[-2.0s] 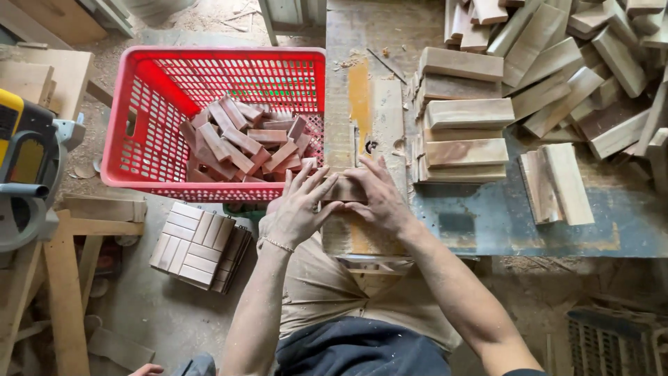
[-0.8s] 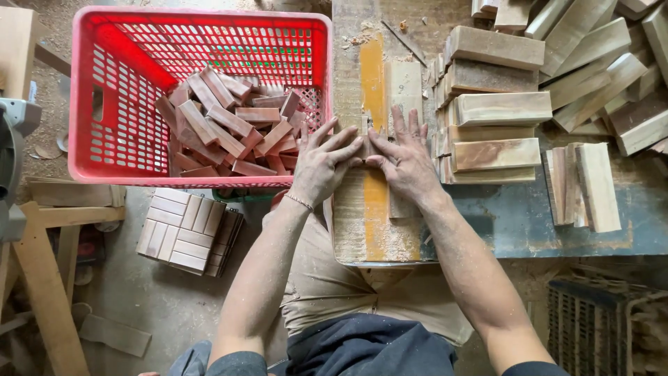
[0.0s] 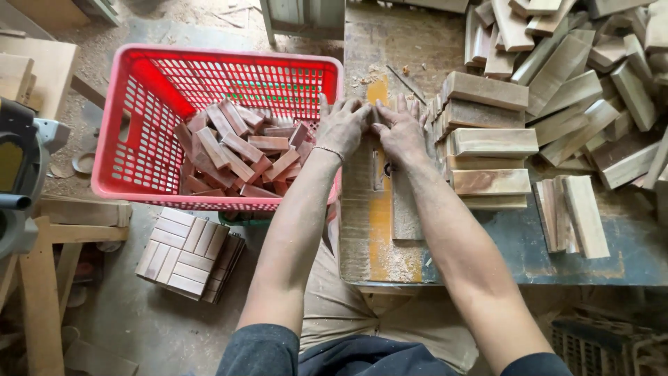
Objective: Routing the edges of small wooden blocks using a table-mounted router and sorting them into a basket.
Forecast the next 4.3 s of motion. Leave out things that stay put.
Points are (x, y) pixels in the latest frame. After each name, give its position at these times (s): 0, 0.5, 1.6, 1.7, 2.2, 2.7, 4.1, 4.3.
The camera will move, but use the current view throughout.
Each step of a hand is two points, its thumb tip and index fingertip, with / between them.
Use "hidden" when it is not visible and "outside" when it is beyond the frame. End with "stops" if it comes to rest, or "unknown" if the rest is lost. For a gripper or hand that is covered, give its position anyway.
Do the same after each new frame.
brown wooden block: (369, 118) (343, 171) (362, 171) (363, 170) (367, 161) (367, 143) (362, 125) (333, 122)
left hand: (366, 127)/(372, 106) (350, 171)/(325, 135) (366, 181)/(366, 161) (367, 179)/(366, 158) (366, 167)/(366, 147) (365, 151)/(364, 133) (359, 141)/(360, 115) (336, 136)/(329, 117)
right hand: (371, 126)/(375, 101) (345, 227)/(372, 169) (368, 184)/(371, 157) (368, 181)/(372, 154) (367, 171)/(371, 143) (363, 156)/(370, 126) (366, 138)/(368, 118) (368, 155)/(372, 125)

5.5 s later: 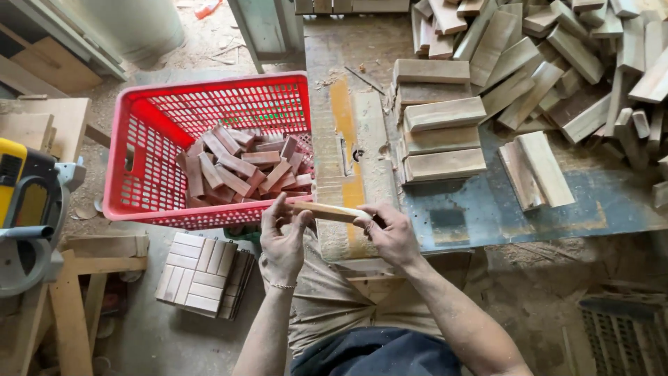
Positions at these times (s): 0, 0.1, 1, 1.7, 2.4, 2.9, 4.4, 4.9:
pale wooden block with brown patch: (330, 212) (321, 213) (334, 199) (333, 161) (335, 155) (333, 145) (320, 197) (333, 209)
left hand: (309, 214)/(282, 194) (303, 209)/(268, 195) (332, 213)/(331, 190) (332, 175)/(328, 149) (332, 167)/(327, 144) (333, 157)/(328, 134) (294, 186)/(285, 176) (312, 198)/(305, 183)
right hand: (358, 215)/(358, 205) (348, 222)/(346, 218) (335, 210)/(339, 182) (331, 169)/(333, 143) (332, 161)/(332, 136) (331, 152)/(332, 127) (343, 190)/(341, 177) (337, 212)/(339, 189)

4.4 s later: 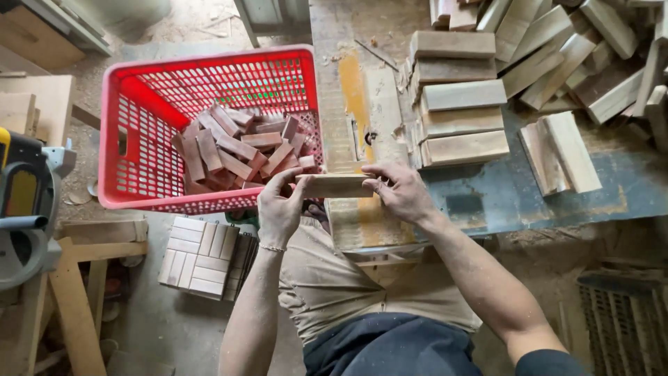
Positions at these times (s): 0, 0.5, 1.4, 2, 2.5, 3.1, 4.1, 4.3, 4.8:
pale wooden block with brown patch: (336, 186) (350, 204) (355, 156) (356, 142) (350, 103) (329, 116) (345, 210) (345, 211) (324, 187)
left hand: (311, 176)/(301, 165) (329, 188)/(320, 172) (348, 151)/(349, 134) (343, 137)/(347, 120) (337, 97)/(337, 78) (312, 105)/(291, 88) (322, 198)/(309, 190) (328, 191)/(318, 184) (326, 180)/(319, 162)
right hand: (363, 180)/(361, 166) (356, 203)/(357, 177) (348, 152)/(350, 126) (346, 136)/(347, 113) (340, 99)/(342, 73) (331, 140)/(352, 89) (375, 207)/(372, 197) (370, 204)/(367, 197) (386, 192)/(388, 173)

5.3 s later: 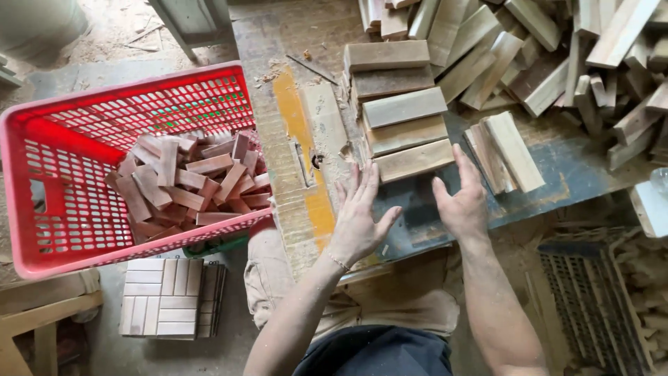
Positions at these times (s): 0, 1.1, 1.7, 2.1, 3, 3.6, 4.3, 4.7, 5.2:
light tan wooden block: (413, 161) (297, 213) (307, 205) (302, 187) (294, 144) (275, 136) (304, 211) (308, 187) (302, 159)
left hand: (401, 210)/(377, 164) (297, 220)/(295, 202) (299, 232)/(300, 209) (295, 206)/(294, 187) (284, 159)/(283, 141) (275, 153)/(263, 134) (297, 229)/(282, 201) (297, 201)/(293, 183) (292, 172)/(287, 153)
right hand: (436, 184)/(456, 146) (315, 245)/(311, 235) (306, 232)/(312, 200) (306, 206)/(304, 179) (292, 157)/(292, 131) (288, 165)/(289, 127) (313, 224)/(313, 203) (300, 201)/(307, 180) (297, 170)/(297, 150)

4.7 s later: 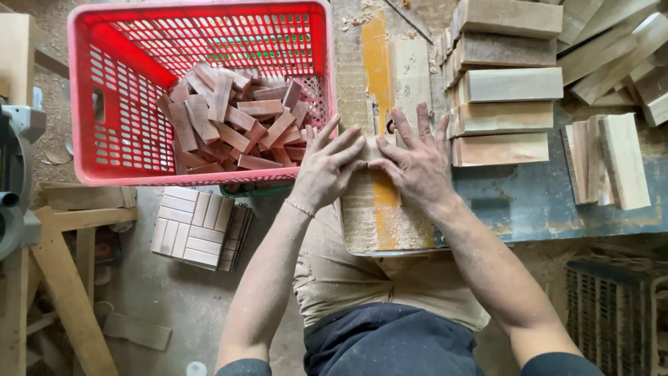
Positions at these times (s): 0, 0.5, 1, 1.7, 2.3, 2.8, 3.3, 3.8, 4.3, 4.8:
light tan wooden block: (371, 149) (369, 120) (367, 58) (302, 79) (249, 96) (209, 109) stops
yellowish-brown wooden block: (506, 117) (506, 117) (506, 117) (506, 117) (506, 117) (508, 127) (382, 151) (376, 176) (368, 156) (367, 135)
left hand: (363, 161)/(364, 141) (361, 129)/(361, 108) (359, 74)/(355, 48) (247, 102)/(251, 90) (394, 127)/(384, 102) (486, 172)/(464, 117) (406, 173)/(382, 122) (380, 212)/(380, 144) (364, 174)/(365, 151) (361, 150)/(362, 127)
right hand: (370, 162)/(378, 142) (370, 128)/(374, 106) (364, 66)/(370, 45) (362, 88)/(357, 71) (562, 114)/(568, 94) (536, 167)/(586, 129) (384, 212)/(391, 176) (387, 198)/(391, 152) (373, 170)/(374, 141) (369, 149)/(372, 118)

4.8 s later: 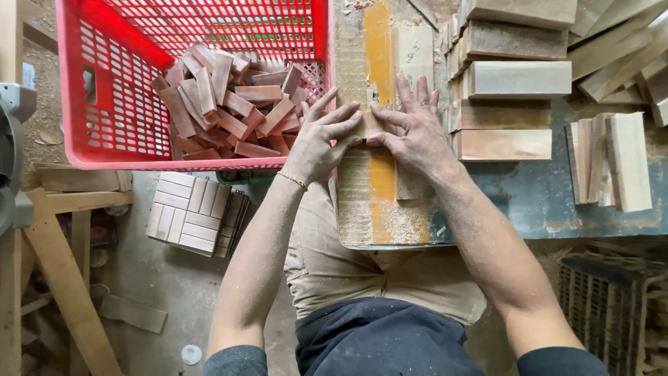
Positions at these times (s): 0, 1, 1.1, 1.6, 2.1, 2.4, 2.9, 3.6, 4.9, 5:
yellowish-brown wooden block: (366, 125) (368, 85) (368, 74) (369, 27) (360, 28) (411, 59) (362, 77) (190, 109) stops
pinkish wooden block: (504, 144) (504, 144) (504, 144) (504, 144) (504, 144) (504, 144) (504, 144) (504, 144) (359, 169) (357, 169)
left hand: (360, 140)/(362, 116) (362, 99)/(363, 75) (360, 87)/(364, 65) (346, 42)/(362, 19) (385, 29)/(369, 8) (379, 37)/outside (299, 74)/(294, 52) (312, 94)/(313, 79) (343, 197)/(318, 164) (345, 198)/(320, 164)
right hand: (368, 139)/(373, 107) (368, 99)/(368, 66) (367, 87)/(370, 53) (362, 42)/(368, 8) (368, 94)/(408, 15) (439, 103)/(425, 78) (432, 111)/(420, 62) (570, 84)/(587, 52) (382, 187)/(395, 158) (371, 187)/(383, 160)

